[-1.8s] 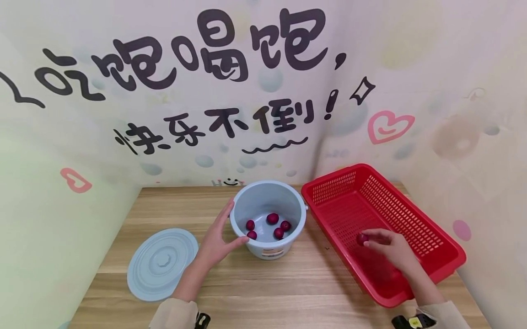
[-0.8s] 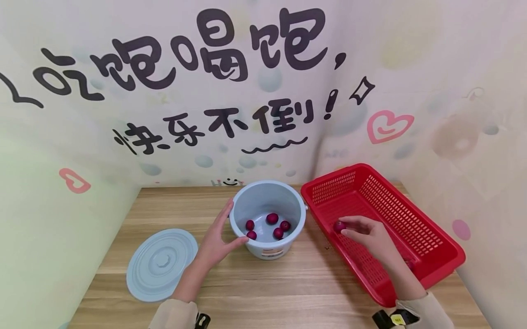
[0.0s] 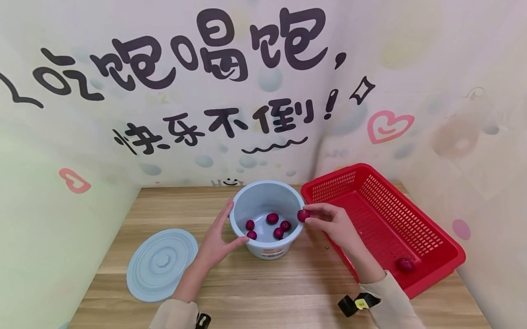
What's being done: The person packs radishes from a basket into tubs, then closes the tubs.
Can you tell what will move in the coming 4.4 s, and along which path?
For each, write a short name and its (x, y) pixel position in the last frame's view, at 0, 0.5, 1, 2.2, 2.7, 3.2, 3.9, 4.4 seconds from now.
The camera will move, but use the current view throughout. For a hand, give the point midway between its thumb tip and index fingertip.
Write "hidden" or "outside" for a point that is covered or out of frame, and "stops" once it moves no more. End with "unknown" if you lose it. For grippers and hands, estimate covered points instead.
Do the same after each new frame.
small red radish: (303, 216) (293, 214) (271, 238) stops
small red radish: (405, 264) (405, 264) (405, 264) (405, 264) (405, 264) (405, 264) (401, 264) (386, 259)
right hand: (303, 213) (294, 213) (299, 213) (352, 224) (378, 226) (384, 239) (386, 262) (379, 255)

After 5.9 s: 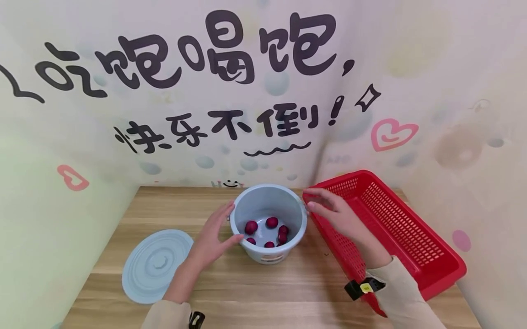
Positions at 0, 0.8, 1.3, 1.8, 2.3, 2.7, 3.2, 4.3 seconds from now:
light blue round lid: (159, 264) (159, 264) (159, 264) (159, 264) (159, 264) (160, 262) (167, 266) (171, 280)
left hand: (238, 218) (228, 183) (228, 189) (219, 192) (163, 229) (151, 255) (147, 258) (146, 269)
right hand: (304, 198) (345, 178) (347, 185) (349, 186) (331, 183) (274, 197) (233, 223) (207, 280)

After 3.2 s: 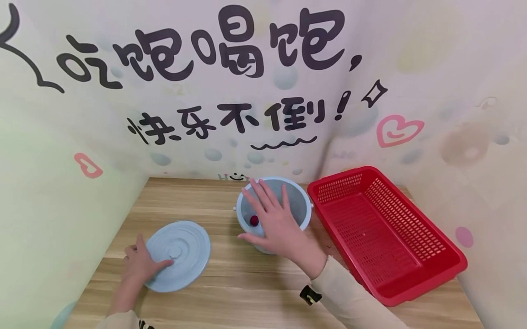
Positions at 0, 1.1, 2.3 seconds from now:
light blue round lid: (175, 254) (180, 268) (229, 202)
left hand: (156, 246) (156, 256) (186, 191)
right hand: (241, 212) (213, 268) (266, 202)

